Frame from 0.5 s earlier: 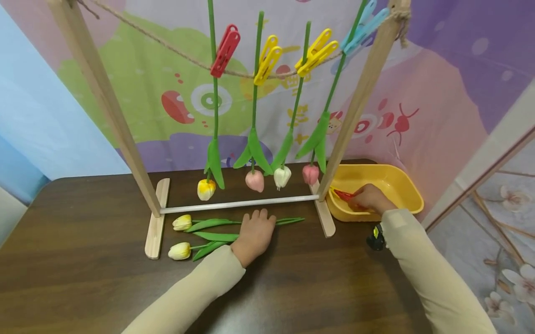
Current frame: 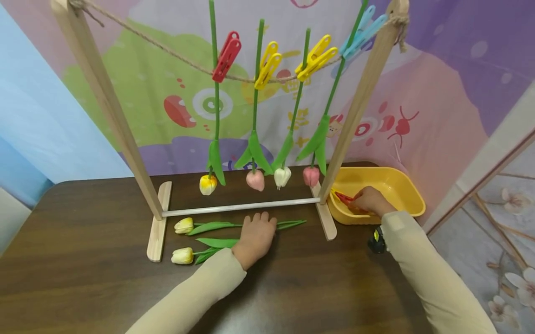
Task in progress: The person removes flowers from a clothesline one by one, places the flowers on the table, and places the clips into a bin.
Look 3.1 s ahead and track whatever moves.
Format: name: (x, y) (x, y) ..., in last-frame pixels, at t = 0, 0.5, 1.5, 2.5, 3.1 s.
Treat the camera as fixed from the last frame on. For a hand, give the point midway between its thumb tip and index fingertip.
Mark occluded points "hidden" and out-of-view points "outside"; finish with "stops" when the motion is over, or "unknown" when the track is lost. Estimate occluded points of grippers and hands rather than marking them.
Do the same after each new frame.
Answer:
yellow tulip: (213, 251) (201, 259) (229, 258) stops
left hand: (270, 226) (268, 232) (238, 226) (206, 152) (209, 117)
right hand: (345, 201) (346, 193) (323, 184) (276, 138) (247, 46)

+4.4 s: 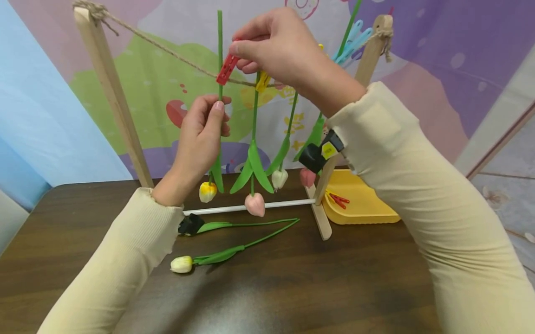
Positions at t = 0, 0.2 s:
yellow tulip: (220, 146) (212, 167)

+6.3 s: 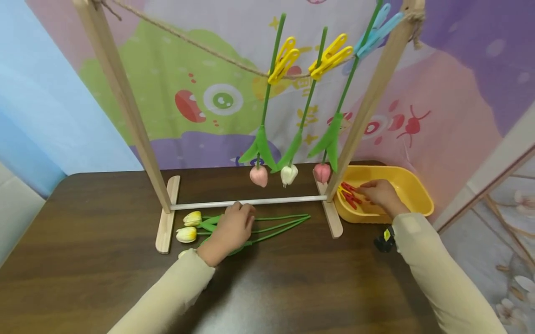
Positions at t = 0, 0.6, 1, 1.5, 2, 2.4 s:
left hand: (253, 213) (230, 193) (227, 180) (231, 163) (237, 141) (242, 125)
right hand: (352, 188) (347, 184) (334, 179) (317, 159) (297, 124) (289, 97)

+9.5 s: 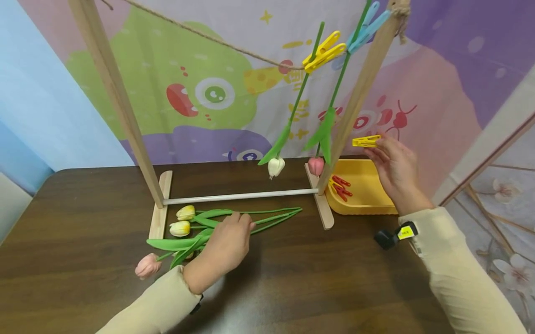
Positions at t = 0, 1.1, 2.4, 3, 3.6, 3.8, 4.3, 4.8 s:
light pink tulip: hidden (216, 247) (209, 255) (209, 257) (206, 263) (205, 263) (227, 266) (227, 266)
yellow clothespin: hidden (361, 171) (349, 182) (343, 182) (342, 183) (342, 182) (343, 184) (345, 186)

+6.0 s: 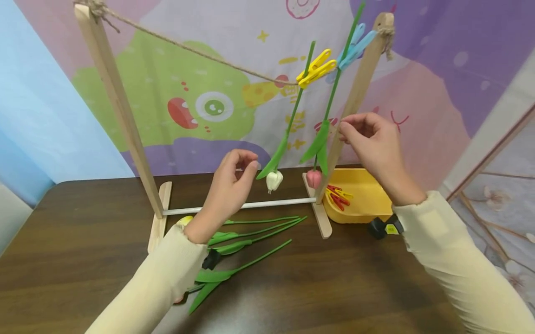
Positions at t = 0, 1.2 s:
left hand: (255, 162) (284, 109)
right hand: (334, 126) (320, 64)

